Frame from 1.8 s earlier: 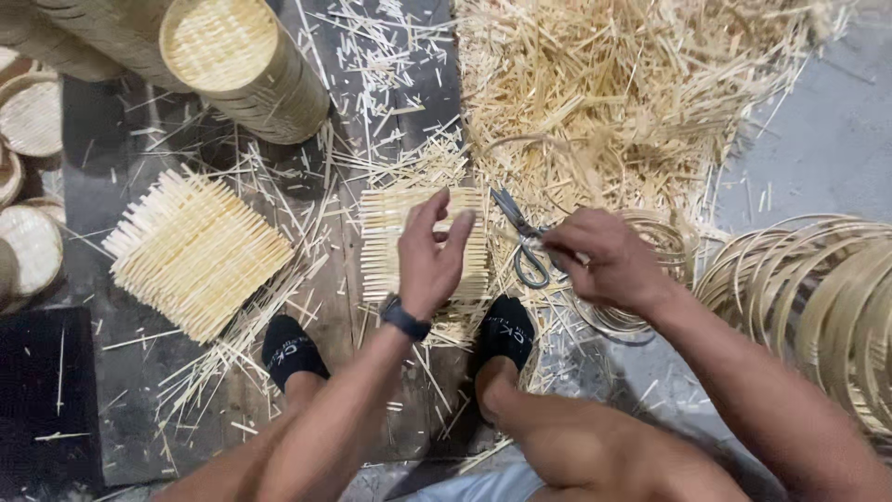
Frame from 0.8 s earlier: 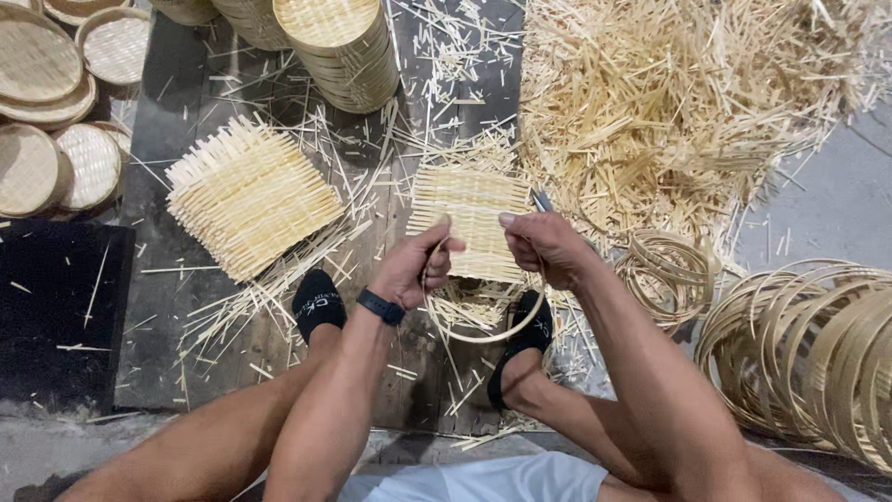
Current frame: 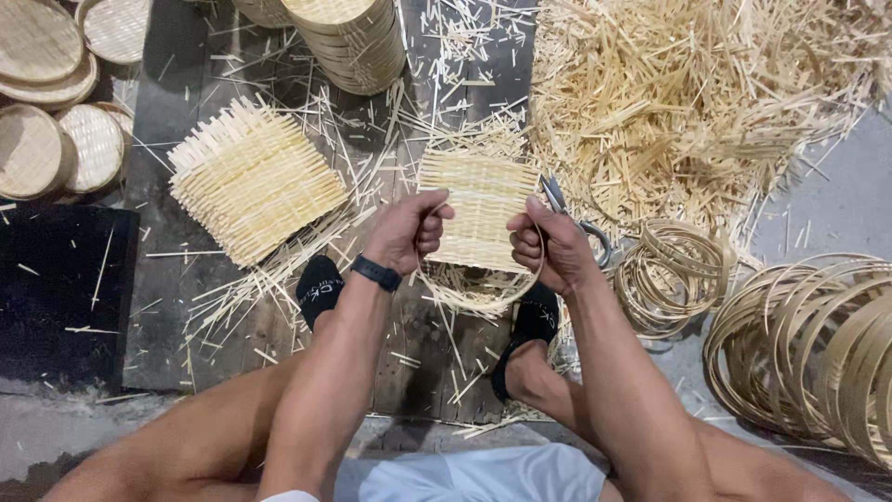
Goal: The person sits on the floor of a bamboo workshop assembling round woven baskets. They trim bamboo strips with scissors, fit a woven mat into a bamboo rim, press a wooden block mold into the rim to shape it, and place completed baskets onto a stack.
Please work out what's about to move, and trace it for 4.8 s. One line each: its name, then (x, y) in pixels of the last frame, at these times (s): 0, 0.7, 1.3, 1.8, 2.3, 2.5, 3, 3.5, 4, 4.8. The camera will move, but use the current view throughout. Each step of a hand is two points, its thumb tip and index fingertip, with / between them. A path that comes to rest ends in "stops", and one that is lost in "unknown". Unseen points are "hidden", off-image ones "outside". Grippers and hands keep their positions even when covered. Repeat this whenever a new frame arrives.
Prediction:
metal scissors: (569, 220) (569, 220) (569, 220) (569, 220) (569, 220) (569, 220) (569, 220) (569, 220) (563, 237) (549, 254)
thin bamboo rim ring: (479, 261) (475, 221) (469, 220) (470, 223) (481, 222) (483, 225) (475, 246) (473, 216) hidden hidden
round wooden mold with block handle: hidden hidden hidden hidden hidden hidden hidden (468, 199) (463, 230) (469, 239)
left hand: (438, 194)/(437, 214) (430, 209)/(428, 199) (424, 213)/(420, 207) (426, 219)/(420, 213) (478, 181)/(481, 174) (477, 189)/(479, 185) (474, 189)/(468, 200) (467, 234)/(475, 232) (489, 249)/(455, 193) (485, 264)/(457, 212)
right hand: (537, 201)/(516, 229) (515, 219)/(523, 213) (513, 217)/(518, 211) (512, 222)/(516, 220) (452, 277)/(465, 223) (451, 268)/(458, 219) (495, 185)/(495, 212) (618, 256)/(633, 257) (565, 279)/(576, 263) (532, 283)/(552, 286)

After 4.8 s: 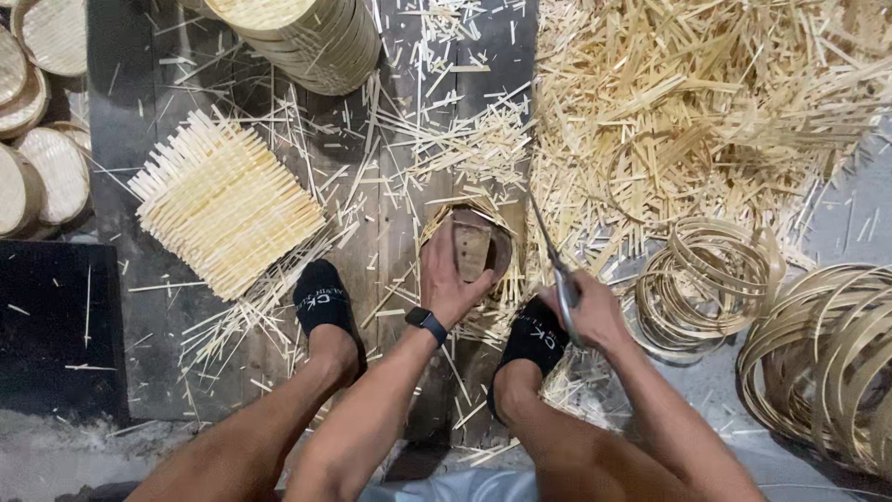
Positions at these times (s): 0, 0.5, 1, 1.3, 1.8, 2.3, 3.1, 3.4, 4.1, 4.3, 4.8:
metal scissors: (559, 268) (549, 243) (539, 241) (527, 234) (542, 240) (534, 230) (531, 233) (528, 228) (537, 241) stops
left hand: (489, 274)/(454, 220) (485, 276)/(455, 217) (475, 282)/(478, 217) (492, 271)/(477, 223) (483, 275)/(458, 218) (478, 266)/(469, 217) (488, 271)/(477, 217) (484, 272)/(489, 231) (461, 245)/(447, 198) (470, 254)/(431, 202) (473, 257)/(429, 203)
right hand: (541, 294)/(564, 293) (552, 265)/(582, 245) (553, 259)/(579, 246) (551, 250)/(572, 237) (551, 252)/(575, 233) (544, 252)/(574, 223) (552, 247)/(575, 234) (544, 250)/(573, 228) (552, 260)/(572, 252) (536, 260)/(566, 245) (543, 262)/(569, 261)

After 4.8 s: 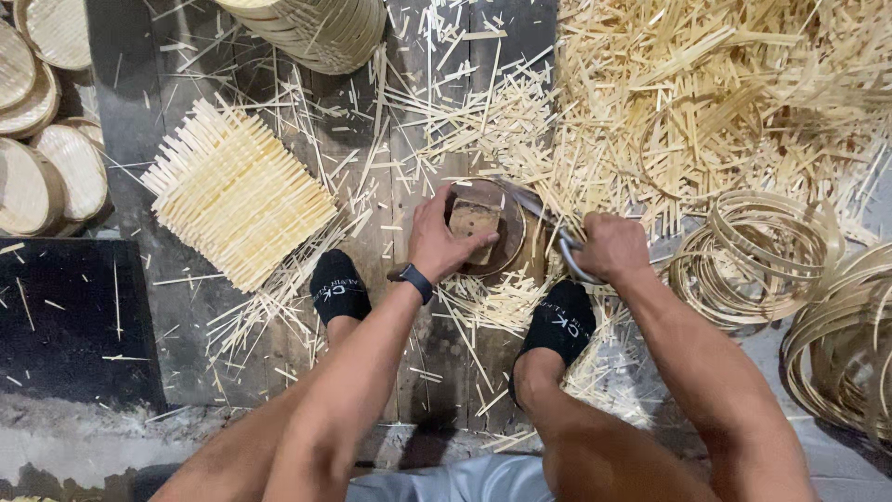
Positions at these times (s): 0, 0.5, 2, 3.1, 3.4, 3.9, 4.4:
metal scissors: (557, 224) (603, 200) stops
thin bamboo rim ring: hidden (488, 238) (484, 229) (470, 183) outside outside outside
woven bamboo mat: hidden hidden hidden (470, 183) outside outside outside
round wooden mold with block handle: (478, 226) (486, 240) (487, 229) (542, 291) (550, 287) (550, 287) (493, 225)
left hand: (492, 240)/(445, 184) (491, 188)/(486, 183) (459, 243)/(455, 228) (462, 241)/(477, 220) (304, 21)/(321, 1) outside (450, 210)/(445, 201)
right hand: (567, 242)/(595, 240) (539, 243)/(550, 227) (537, 245)/(532, 249) (563, 300)/(546, 275) (572, 294)/(551, 274) (573, 294)/(551, 278) (527, 233)/(521, 230)

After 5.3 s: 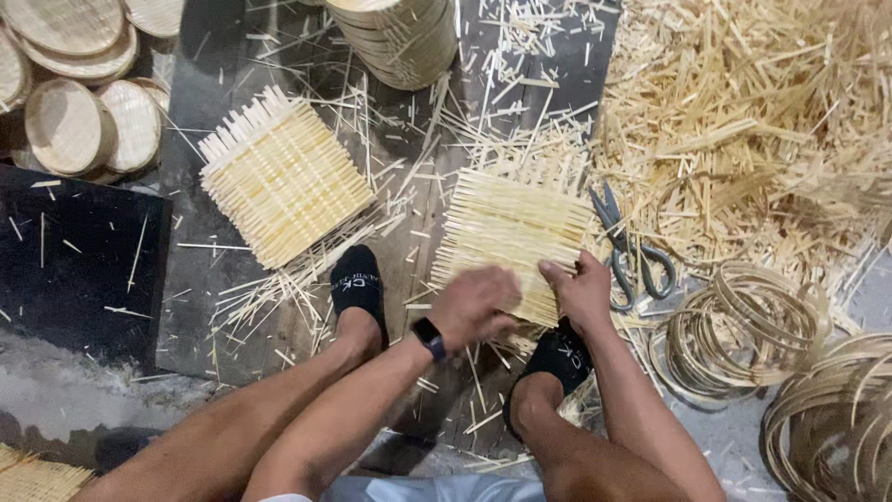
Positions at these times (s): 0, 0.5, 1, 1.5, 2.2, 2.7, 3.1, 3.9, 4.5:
woven bamboo mat: (510, 244) (490, 246) (508, 243) stops
thin bamboo rim ring: hidden hidden (856, 321) (640, 262) (546, 296) (534, 287) (516, 218) (538, 272) (529, 302)
left hand: (508, 316)/(509, 286) (444, 251)/(425, 233) (411, 202)/(386, 180) (552, 207)/(582, 214) (501, 213)/(495, 243) (486, 198)/(476, 231) (449, 170)/(467, 191) (473, 191)/(507, 209) (513, 220)/(508, 246)
right hand: (543, 266)/(552, 263) (558, 260)/(580, 251) (836, 350)/(852, 350) (735, 286)/(704, 276) (634, 225)/(632, 273) (631, 223)/(635, 267) (522, 329)/(528, 290) (614, 219)/(601, 220) (602, 244)/(577, 273)

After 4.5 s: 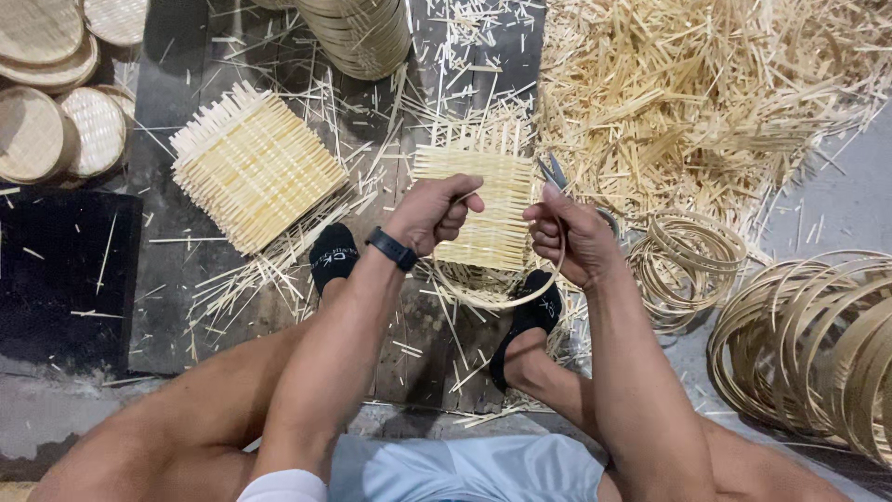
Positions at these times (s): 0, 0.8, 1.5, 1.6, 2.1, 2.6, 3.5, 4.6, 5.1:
metal scissors: (560, 187) (560, 187) (560, 187) (560, 187) (560, 187) (560, 187) (560, 187) (560, 187) (566, 234)
round wooden mold with block handle: hidden hidden hidden hidden hidden hidden hidden (465, 178) (458, 220)
woven bamboo mat: (474, 204) (474, 204) (474, 204) (474, 204) (474, 204) (474, 204) (482, 205) (488, 189) (474, 207)
thin bamboo rim ring: (496, 251) (486, 225) (468, 218) (466, 218) (470, 219) (472, 223) (478, 225) (472, 196) hidden
left hand: (474, 180)/(472, 203) (449, 181)/(457, 190) (422, 206)/(420, 200) (422, 205)/(419, 198) (425, 208)/(419, 202) (431, 206)/(424, 200) (469, 187)/(474, 182) (471, 222)/(467, 219) (483, 236)/(442, 185)
right hand: (552, 191)/(534, 221) (527, 218)/(525, 219) (509, 215)/(517, 211) (508, 214)/(515, 210) (510, 218)/(519, 212) (495, 232)/(522, 200) (443, 277)/(454, 226) (614, 250)/(627, 255) (563, 277)/(575, 264)

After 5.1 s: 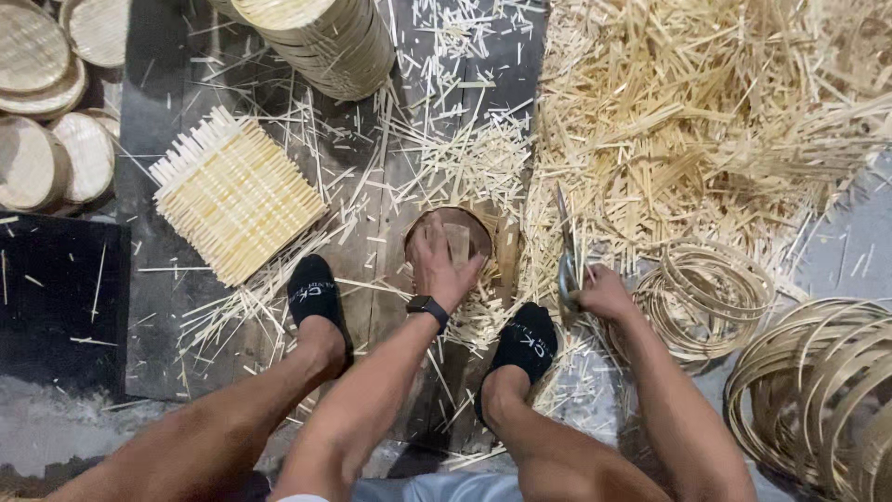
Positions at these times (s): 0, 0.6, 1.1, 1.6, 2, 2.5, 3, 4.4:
metal scissors: (569, 261) (520, 285) (528, 252) (542, 250) (544, 246) (528, 242) stops
left hand: (479, 260)/(433, 208) (459, 275)/(479, 234) (489, 269)/(475, 228) (472, 283)/(485, 245) (485, 267)/(452, 218) (468, 276)/(475, 231) (466, 276)/(462, 225) (480, 279)/(473, 226)
right hand: (569, 299)/(584, 283) (501, 305)/(508, 322) (542, 277)/(569, 271) (552, 259)/(571, 253) (550, 262)/(575, 251) (552, 261)/(574, 240) (541, 261)/(569, 245) (547, 258)/(567, 250)

